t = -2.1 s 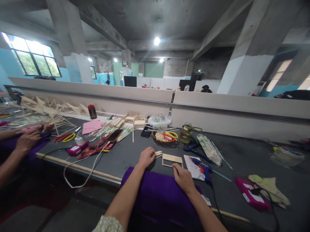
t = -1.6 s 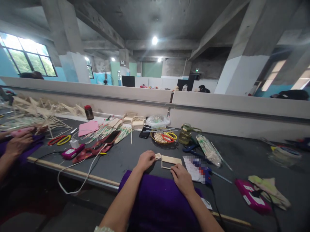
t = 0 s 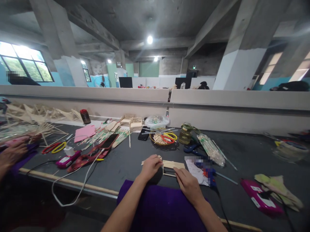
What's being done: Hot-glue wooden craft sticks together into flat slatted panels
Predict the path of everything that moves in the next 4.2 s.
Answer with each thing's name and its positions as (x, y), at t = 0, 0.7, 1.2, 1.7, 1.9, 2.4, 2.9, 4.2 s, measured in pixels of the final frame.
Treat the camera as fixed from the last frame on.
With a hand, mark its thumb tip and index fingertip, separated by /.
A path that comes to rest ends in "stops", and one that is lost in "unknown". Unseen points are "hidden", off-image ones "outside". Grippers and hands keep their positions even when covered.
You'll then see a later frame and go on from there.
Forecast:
thin wooden craft stick: hidden (166, 170) (170, 172) (173, 168) (174, 167) (174, 168) (167, 155) (170, 161)
left hand: (162, 163)/(163, 165) (162, 162)/(168, 159) (168, 165)/(170, 166) (172, 170)/(171, 171) (170, 167)/(170, 169) (167, 167)/(169, 170) (162, 157)/(165, 160) (170, 175)/(167, 168)
right hand: (177, 175)/(172, 169) (176, 173)/(174, 173) (178, 176)/(175, 176) (181, 172)/(178, 170) (193, 168)/(188, 162) (191, 168)/(189, 171) (196, 169)/(196, 175) (202, 162)/(201, 169)

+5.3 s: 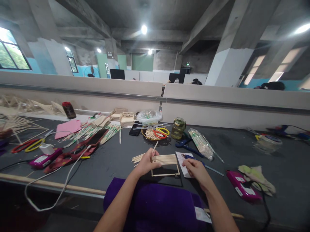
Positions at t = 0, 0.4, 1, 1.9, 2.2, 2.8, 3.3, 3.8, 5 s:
slatted wooden stick panel: (165, 164) (165, 164) (165, 165) (165, 170) (165, 170) (165, 170) (166, 170) (163, 171) (165, 172)
thin wooden craft stick: (155, 148) (153, 147) (155, 147) (157, 152) (158, 151) (161, 157) (165, 162) hidden (165, 172)
left hand: (161, 165)/(154, 158) (161, 165)/(154, 157) (162, 167)/(156, 158) (156, 154)/(155, 160) (155, 153)/(157, 156) (160, 159)/(161, 162) (164, 164)/(163, 166) (157, 158)/(158, 159) (158, 173)/(161, 166)
right hand: (184, 160)/(184, 165) (192, 156)/(192, 157) (192, 157)/(192, 163) (217, 158)/(212, 155) (210, 154)/(205, 151) (194, 157)/(191, 158) (177, 165)/(172, 161) (167, 171)/(164, 169) (182, 176)/(179, 174)

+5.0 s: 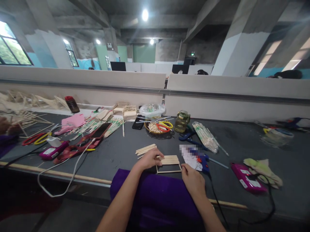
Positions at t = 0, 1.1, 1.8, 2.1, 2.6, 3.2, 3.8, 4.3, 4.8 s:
left hand: (162, 165)/(164, 158) (164, 164)/(164, 158) (163, 163)/(164, 158) (161, 162)/(164, 158) (164, 165)/(167, 164) (168, 165)/(168, 166) stops
right hand: (185, 168)/(182, 166) (180, 169)/(175, 163) (183, 169)/(180, 170) (182, 168)/(177, 162) (179, 170)/(172, 162) (179, 170)/(173, 163) (207, 160)/(208, 160) (202, 162)/(204, 166) unknown

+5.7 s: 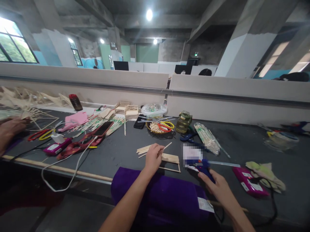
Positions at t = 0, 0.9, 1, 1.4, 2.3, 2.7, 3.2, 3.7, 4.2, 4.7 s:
blue hot glue gun: (201, 167) (196, 167) (196, 167) (196, 167) (196, 167) (195, 167) (196, 165) (170, 158) stops
thin wooden craft stick: (164, 148) (162, 146) (162, 146) (162, 146) (162, 146) (162, 145) (160, 145) (151, 138) stops
left hand: (162, 150)/(166, 150) (160, 149)/(162, 148) (160, 149)/(163, 148) (160, 150)/(163, 149) (160, 150)/(163, 149) (159, 150)/(162, 149) (158, 149)/(160, 148) (152, 143)/(153, 141) stops
right hand: (200, 173)/(199, 173) (196, 173)/(196, 171) (196, 173)/(195, 171) (196, 173)/(194, 170) (196, 173)/(194, 169) (196, 173)/(195, 170) (195, 172)/(194, 171) (171, 165)/(168, 160) stops

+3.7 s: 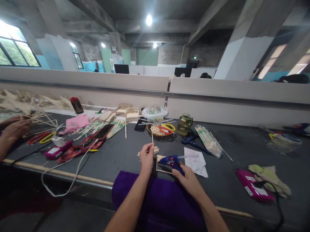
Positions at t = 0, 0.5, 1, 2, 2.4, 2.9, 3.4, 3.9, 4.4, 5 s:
blue hot glue gun: (172, 162) (171, 162) (171, 161) (172, 163) (203, 155) (202, 157) (201, 160) stops
thin wooden craft stick: (153, 141) (153, 141) (154, 142) (154, 142) (166, 152) (168, 156) (169, 161) (170, 165) (167, 164) (168, 165)
left hand: (154, 146)/(154, 144) (154, 146)/(154, 145) (155, 147)/(155, 145) (155, 147)/(155, 145) (163, 154)/(166, 153) (171, 165)/(169, 167) (170, 166)/(169, 167) (164, 158)/(166, 159) (154, 154)/(156, 152) (154, 154)/(157, 153)
right hand: (173, 169)/(170, 164) (172, 169)/(169, 163) (171, 169)/(168, 162) (172, 170)/(169, 164) (205, 159)/(202, 163) (200, 159)/(202, 165) (202, 162)/(205, 161) (183, 170)/(179, 167) (169, 172)/(168, 165) (181, 169)/(178, 163)

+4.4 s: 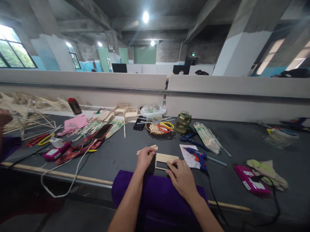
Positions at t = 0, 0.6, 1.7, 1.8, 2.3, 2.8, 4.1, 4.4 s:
left hand: (153, 153)/(155, 151) (153, 152)/(156, 151) (151, 150)/(154, 147) (151, 150)/(154, 148) (152, 146)/(153, 145) (146, 144)/(147, 140) (137, 145)/(140, 143) (137, 145)/(139, 143)
right hand: (168, 170)/(167, 163) (180, 166)/(177, 160) (188, 170)/(187, 160) (188, 171)/(187, 159) (187, 169)/(187, 161) (185, 169)/(180, 168) stops

